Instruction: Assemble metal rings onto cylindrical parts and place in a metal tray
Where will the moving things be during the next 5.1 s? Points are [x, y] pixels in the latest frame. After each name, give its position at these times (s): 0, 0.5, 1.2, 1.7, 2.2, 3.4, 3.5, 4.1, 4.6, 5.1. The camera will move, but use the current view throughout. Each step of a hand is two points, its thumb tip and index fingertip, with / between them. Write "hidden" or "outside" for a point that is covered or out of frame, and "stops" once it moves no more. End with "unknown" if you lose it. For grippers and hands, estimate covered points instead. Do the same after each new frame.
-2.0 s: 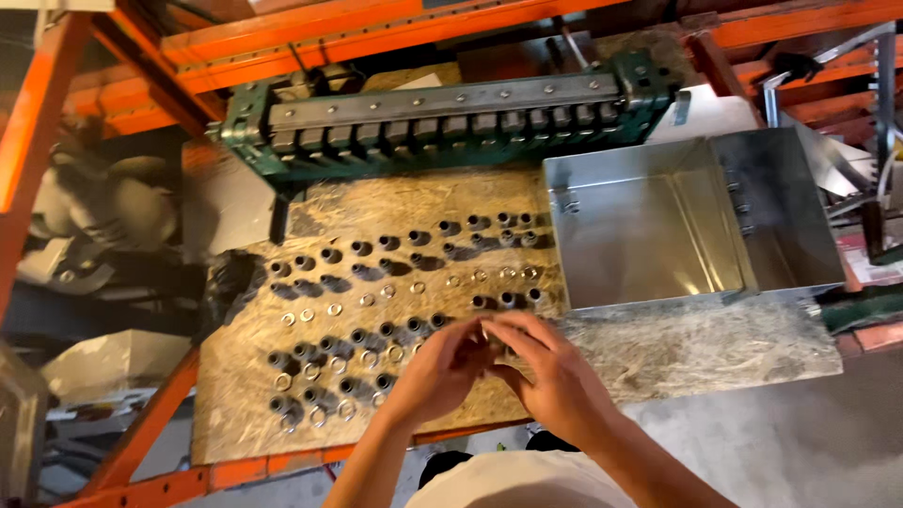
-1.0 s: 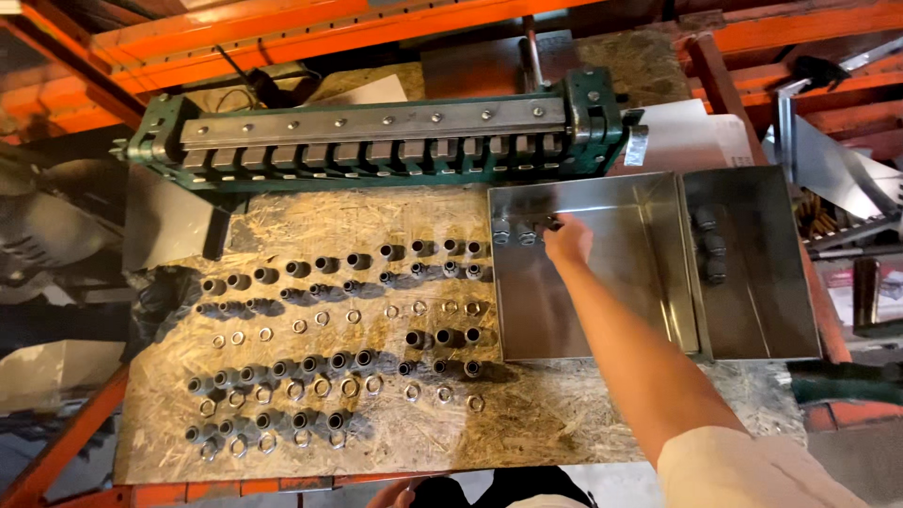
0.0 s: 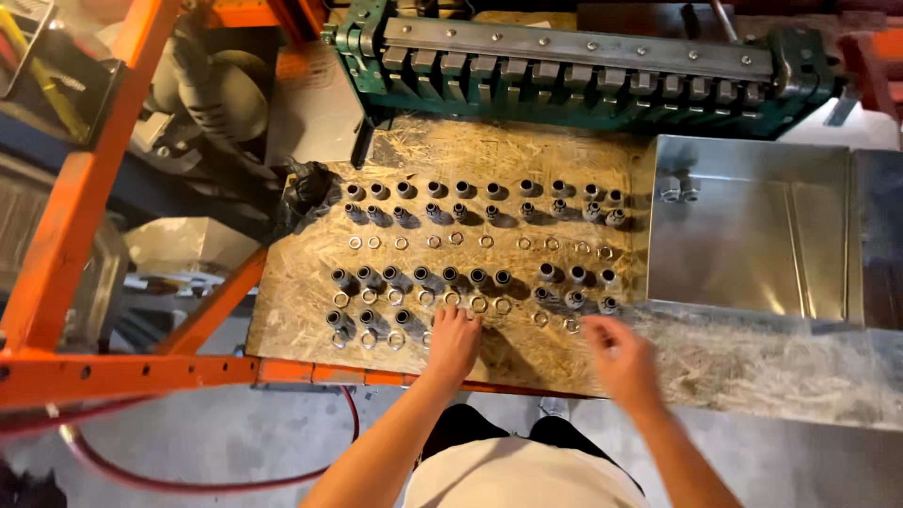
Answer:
gray cylindrical fitting: [455, 329] [438, 325] [435, 306] [467, 288] [467, 301] [460, 304] [458, 303] [460, 306] [464, 312] [482, 316]
thin metal ring: hidden hidden hidden [487, 291] [473, 307] [471, 306] [471, 306] [472, 308] [476, 316] [493, 321]
left hand: [477, 331]/[477, 325] [438, 349]/[443, 309] [442, 331]/[436, 291] [475, 305]/[475, 277] [468, 291]/[475, 297] [467, 339]/[464, 283] [464, 338]/[462, 283] [462, 344]/[461, 281] [463, 348]/[463, 284] [492, 343]/[485, 294]
right hand: [587, 334]/[583, 322] [462, 359]/[473, 334] [468, 350]/[478, 329] [493, 329]/[493, 280] [493, 323]/[485, 308] [558, 294]/[501, 349] [557, 299]/[499, 321] [543, 307]/[526, 256] [520, 337]/[512, 277] [514, 320]/[498, 290]

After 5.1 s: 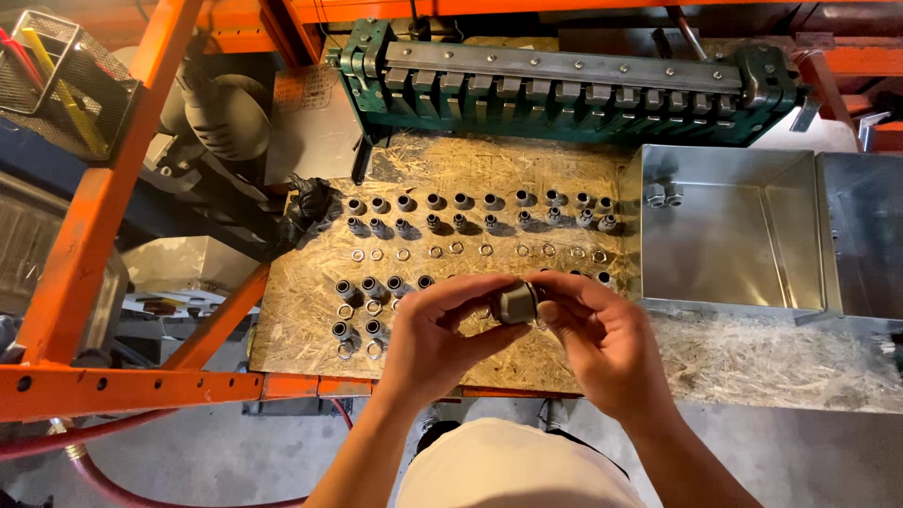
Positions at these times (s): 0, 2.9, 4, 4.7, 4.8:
gray cylindrical fitting: [515, 303] [696, 192] stops
gray cylindrical fitting: hidden [451, 343] [440, 313] [379, 294] [381, 294]
left hand: [523, 331]/[515, 284] [459, 397]/[448, 402] [433, 327]/[444, 310] [379, 316]/[389, 282] [381, 316]/[391, 281]
right hand: [543, 309]/[525, 281] [547, 331]/[546, 315] [439, 379]/[439, 353] [441, 368]/[444, 341] [446, 370]/[443, 342]

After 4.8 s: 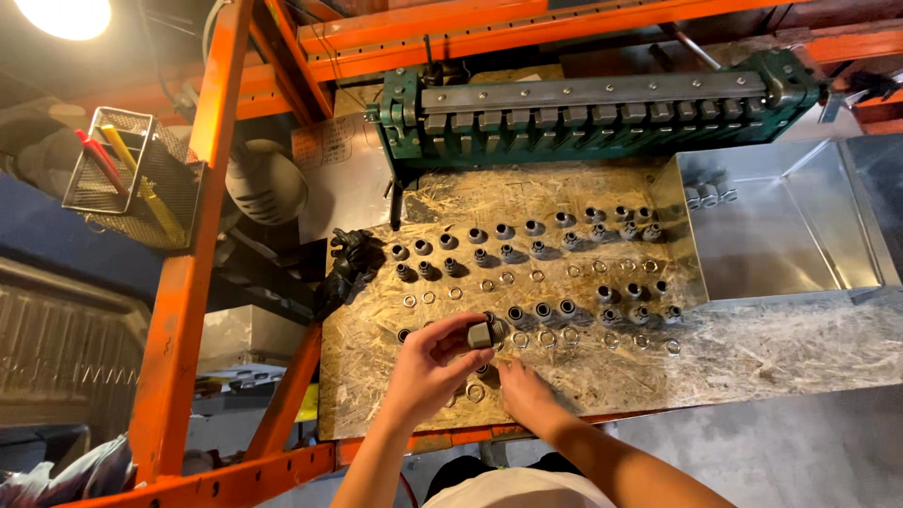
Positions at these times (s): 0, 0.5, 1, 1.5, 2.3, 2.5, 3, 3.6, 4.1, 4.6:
gray cylindrical fitting: [481, 334] [482, 324] [509, 330] [508, 349] [512, 344] [506, 335] [505, 332] [528, 330] [555, 319] [552, 321]
thin metal ring: hidden [521, 330] [532, 333] [531, 349] [538, 340] [532, 333] [529, 328] [550, 328] [576, 315] [572, 318]
left hand: [490, 357]/[486, 320] [489, 346]/[492, 314] [519, 342]/[522, 310] [506, 343]/[517, 341] [519, 363]/[525, 322] [517, 359]/[518, 314] [516, 357]/[514, 308] [536, 354]/[537, 307] [559, 337]/[566, 292] [558, 338]/[567, 295]
right hand: [511, 400]/[503, 371] [528, 350]/[519, 328] [535, 364]/[533, 327] [539, 372]/[529, 349] [571, 332]/[534, 336] [583, 333]/[538, 351] [592, 332]/[531, 362] [556, 352]/[554, 292] [631, 313]/[586, 282] [616, 318]/[592, 261]

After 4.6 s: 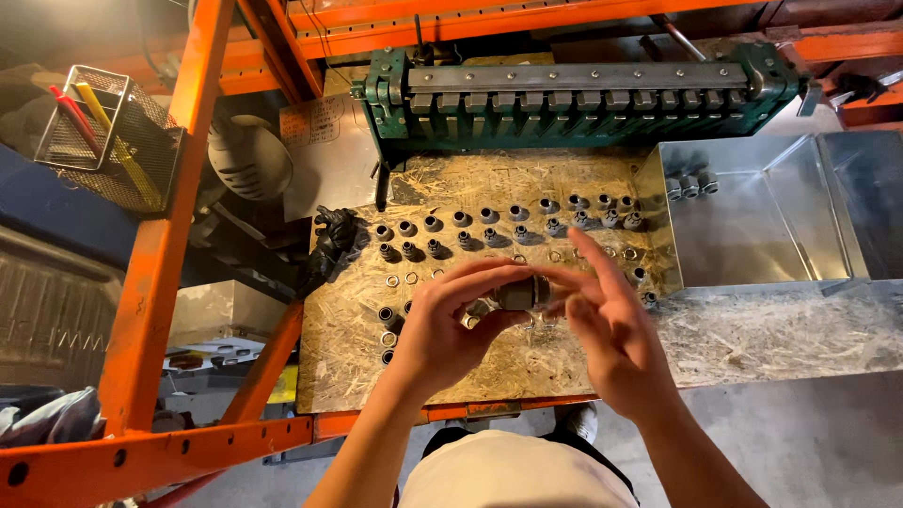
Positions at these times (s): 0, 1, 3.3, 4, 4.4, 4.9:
gray cylindrical fitting: [518, 294] [542, 306] [727, 178] stops
gray cylindrical fitting: [467, 353] [467, 353] [467, 353] [462, 334] [459, 324] [414, 313]
thin metal ring: [455, 372] [455, 372] [455, 372] [455, 372] [455, 372] [479, 347]
left hand: [526, 312]/[534, 269] [547, 312]/[558, 278] [574, 413]/[574, 420] [462, 347]/[474, 339] [462, 335]/[469, 324] [413, 333]/[425, 296]
right hand: [578, 291]/[563, 239] [561, 305]/[551, 288] [632, 306]/[625, 294] [491, 381]/[487, 374] [467, 393]/[461, 361] [465, 379]/[454, 353]

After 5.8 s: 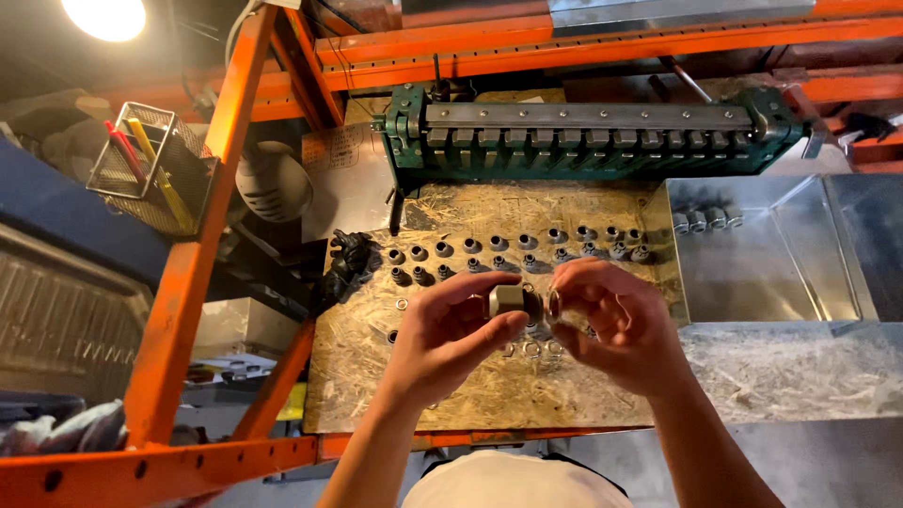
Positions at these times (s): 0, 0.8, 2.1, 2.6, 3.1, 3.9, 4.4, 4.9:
gray cylindrical fitting: [509, 301] [542, 319] [515, 316] [500, 300] [504, 305] [508, 310] [517, 317] [530, 312]
thin metal ring: [552, 303] [571, 321] [543, 314] [528, 296] [531, 303] [532, 306] [539, 314] [548, 306]
left hand: [524, 322]/[520, 282] [554, 339]/[552, 302] [527, 343]/[526, 287] [515, 330]/[511, 274] [516, 334]/[511, 276] [519, 338]/[514, 285] [535, 344]/[529, 291] [543, 333]/[539, 285]
right hand: [548, 333]/[556, 290] [567, 351]/[565, 314] [603, 309]/[540, 307] [600, 306]/[538, 352] [571, 323]/[546, 264] [594, 301]/[535, 269] [547, 334]/[536, 290] [550, 324]/[532, 289]

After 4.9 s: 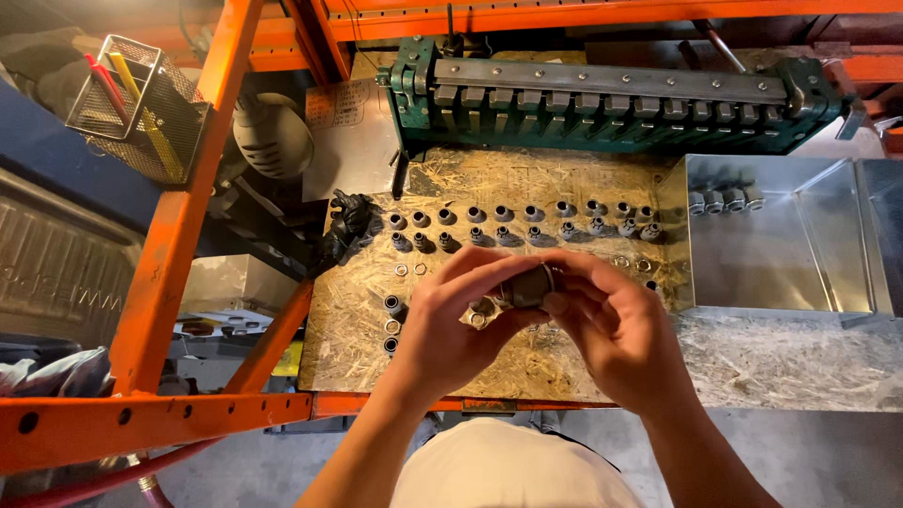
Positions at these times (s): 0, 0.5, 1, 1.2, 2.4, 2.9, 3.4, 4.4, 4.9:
gray cylindrical fitting: [528, 286] [539, 287] [598, 293] [648, 297] [757, 209] [754, 206] [811, 180] hidden hidden
gray cylindrical fitting: hidden hidden [444, 343] [444, 343] hidden hidden hidden hidden [406, 329]
left hand: [541, 309]/[540, 259] [533, 306]/[549, 268] [606, 319]/[594, 277] [642, 322]/[638, 282] unknown
right hand: [549, 301]/[533, 263] [563, 279]/[540, 263] [606, 294]/[586, 286] [649, 293]/[616, 294] [745, 211]/[761, 211] [753, 210]/[767, 215] [708, 283]/[708, 272] [460, 384]/[464, 368] [415, 392]/[425, 355]

